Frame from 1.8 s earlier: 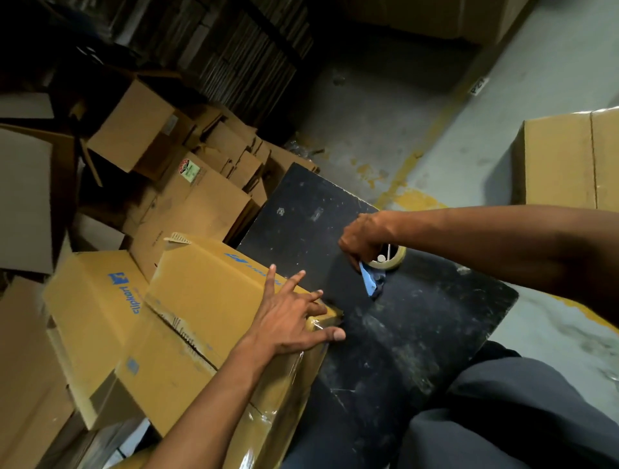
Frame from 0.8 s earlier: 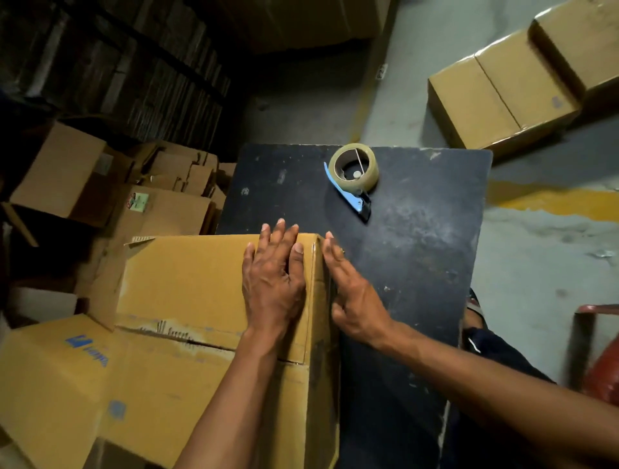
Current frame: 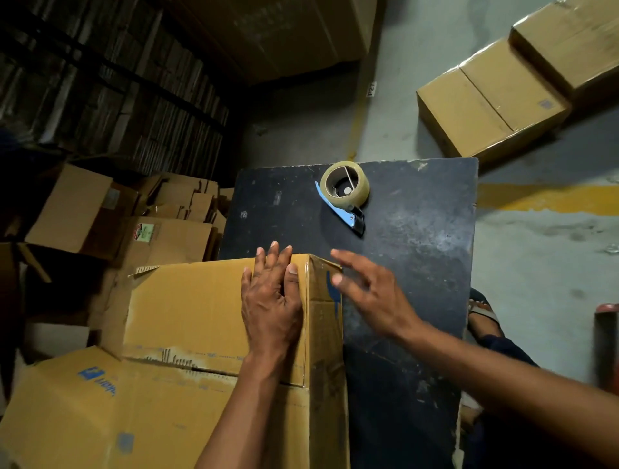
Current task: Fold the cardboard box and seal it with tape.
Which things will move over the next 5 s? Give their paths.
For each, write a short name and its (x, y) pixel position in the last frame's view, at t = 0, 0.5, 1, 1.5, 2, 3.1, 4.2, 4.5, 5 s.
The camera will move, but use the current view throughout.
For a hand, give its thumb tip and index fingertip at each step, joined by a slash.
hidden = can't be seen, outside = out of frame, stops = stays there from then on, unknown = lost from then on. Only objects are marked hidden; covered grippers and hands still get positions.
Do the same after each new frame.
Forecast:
yellow-brown cardboard box: (224, 367) (224, 373) (231, 375) (227, 383) (221, 396) (208, 387) stops
left hand: (290, 267)/(286, 245) (291, 268)/(287, 245) (289, 268)/(286, 246) (290, 268)/(279, 241) (266, 396)/(247, 361) outside/(274, 451) outside/(272, 449) outside/(273, 449) outside/(279, 448)
right hand: (335, 276)/(328, 250) (306, 262)/(299, 250) (304, 251)/(289, 228) (306, 294)/(296, 236) (301, 348)/(270, 279) (299, 403)/(257, 351) outside/(267, 414) (332, 454)/(273, 428) outside/(271, 426)

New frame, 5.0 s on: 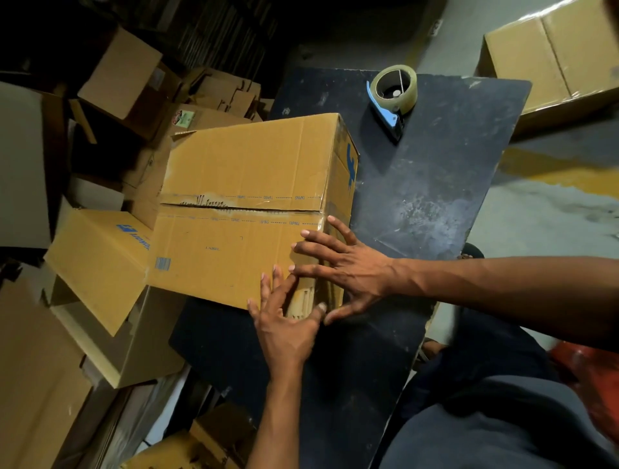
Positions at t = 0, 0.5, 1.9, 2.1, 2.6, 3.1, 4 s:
yellow-brown cardboard box: (251, 213) (253, 213) (254, 221) (255, 227) (240, 272) (237, 278) (278, 296)
left hand: (325, 304)/(297, 272) (298, 317)/(283, 276) (233, 266)/(204, 277) (222, 267)/(206, 275) (243, 240)/(217, 237) (300, 238)/(261, 225) (311, 368)/(275, 371)
right hand: (324, 311)/(292, 257) (320, 304)/(294, 257) (267, 157)/(271, 121) (268, 171)/(279, 132) (253, 173)/(261, 162) (225, 148)/(230, 146) (319, 259)/(335, 237)

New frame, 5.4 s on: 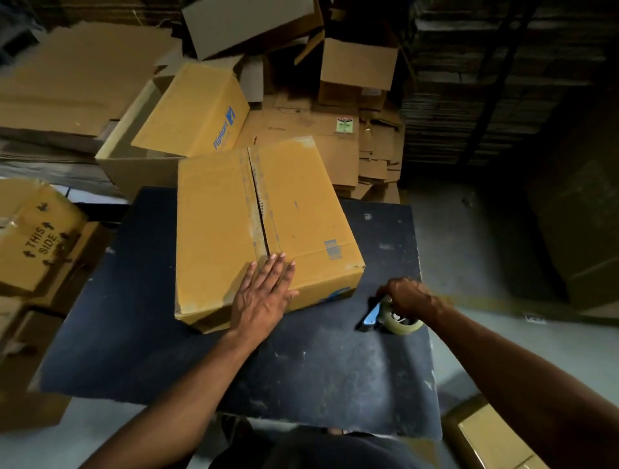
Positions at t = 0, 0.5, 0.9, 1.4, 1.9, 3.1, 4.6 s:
yellow-brown cardboard box: (261, 230) (263, 231) (256, 224) (256, 224) (256, 224) (256, 224) (250, 223)
blue tape dispenser with tape roll: (395, 315) (374, 327) (273, 302) (168, 312) (261, 287) (239, 296) (291, 292)
left hand: (293, 292)/(288, 263) (284, 281)/(301, 300) (213, 269)/(261, 286) (152, 316)/(166, 312) (153, 312)/(166, 317) (190, 347)/(191, 358) (206, 313)/(196, 275)
right hand: (396, 304)/(375, 295) (380, 322)/(374, 297) (275, 322)/(286, 281) (186, 336)/(179, 282) (277, 298)/(257, 257) (254, 317)/(243, 267) (299, 294)/(280, 280)

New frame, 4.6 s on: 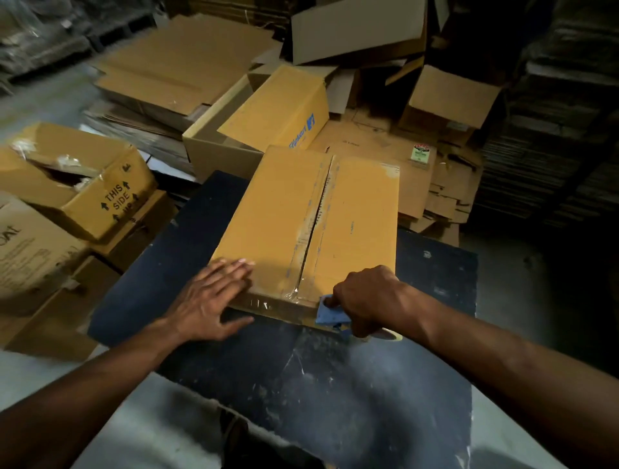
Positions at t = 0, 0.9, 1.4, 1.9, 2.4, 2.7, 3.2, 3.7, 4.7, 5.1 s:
yellow-brown cardboard box: (314, 232) (314, 233) (314, 236) (316, 236) (329, 241) (338, 237) (354, 240) (344, 242) (314, 239) (313, 239)
blue tape dispenser with tape roll: (346, 317) (398, 329) (438, 337) (460, 347) (425, 343) (429, 355) (434, 373) (421, 360) (442, 357) (442, 357)
left hand: (253, 310)/(253, 270) (352, 358)/(348, 303) (362, 361)/(366, 309) (360, 361)/(367, 309) (379, 359)/(372, 315) (378, 352)/(386, 318) (418, 356)/(405, 327) (410, 330)/(408, 319) (396, 311)/(403, 312) (399, 306)/(407, 307)
right hand: (353, 321)/(334, 299) (421, 340)/(386, 309) (472, 359)/(419, 310) (487, 356)/(440, 317) (438, 345)/(415, 324) (431, 352)/(419, 337) (428, 360)/(427, 346) (431, 351)/(428, 338) (320, 335)/(376, 331) (331, 325)/(384, 317)

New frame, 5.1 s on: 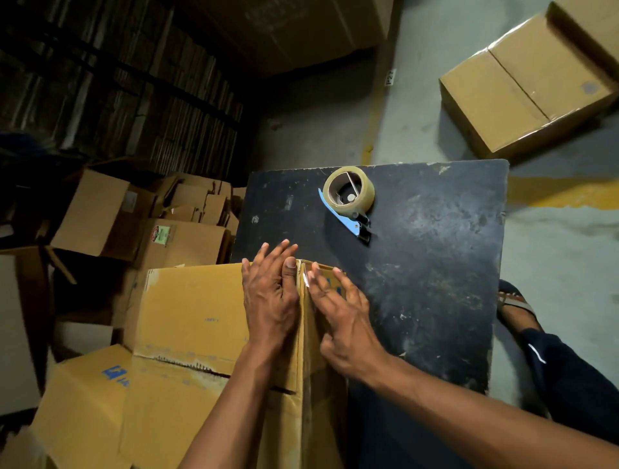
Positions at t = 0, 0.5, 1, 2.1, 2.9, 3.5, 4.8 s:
yellow-brown cardboard box: (230, 372) (225, 373) (225, 372) (225, 394) (219, 401) (220, 395) (214, 405)
left hand: (288, 259)/(294, 245) (285, 263)/(290, 245) (286, 260)/(290, 246) (260, 367)/(255, 346) outside/(287, 468) outside/(285, 466) outside/(282, 468)
right hand: (330, 337)/(307, 272) (288, 270)/(301, 267) (314, 265)/(310, 249) (297, 366)/(290, 263) outside/(264, 418) outside/(277, 445) outside/(281, 446)

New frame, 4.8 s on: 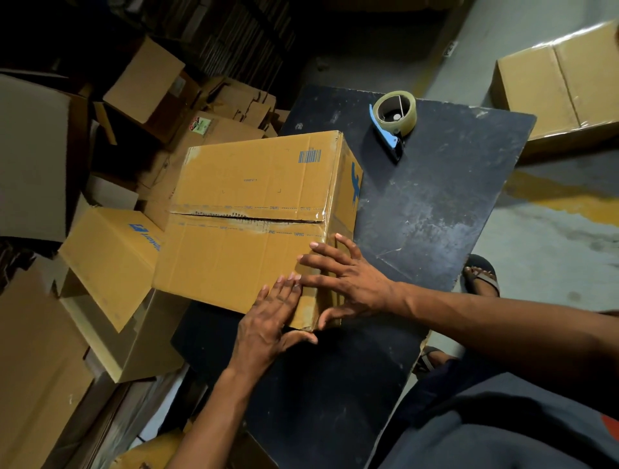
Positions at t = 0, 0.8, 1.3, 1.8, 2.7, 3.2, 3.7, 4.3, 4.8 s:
yellow-brown cardboard box: (257, 224) (252, 227) (249, 228) (238, 234) (268, 252) (249, 264) (246, 197) outside outside
left hand: (315, 335)/(295, 282) (313, 312)/(302, 285) (311, 305)/(299, 281) (260, 265)/(261, 261) (199, 292)/(179, 321) (172, 303)/(176, 316) (133, 229)/(130, 246) outside outside
right hand: (316, 314)/(298, 267) (315, 296)/(299, 264) (316, 290)/(297, 262) (284, 235)/(286, 221) (276, 184)/(287, 156) (254, 182)/(275, 172) (316, 67)/(329, 45) outside outside

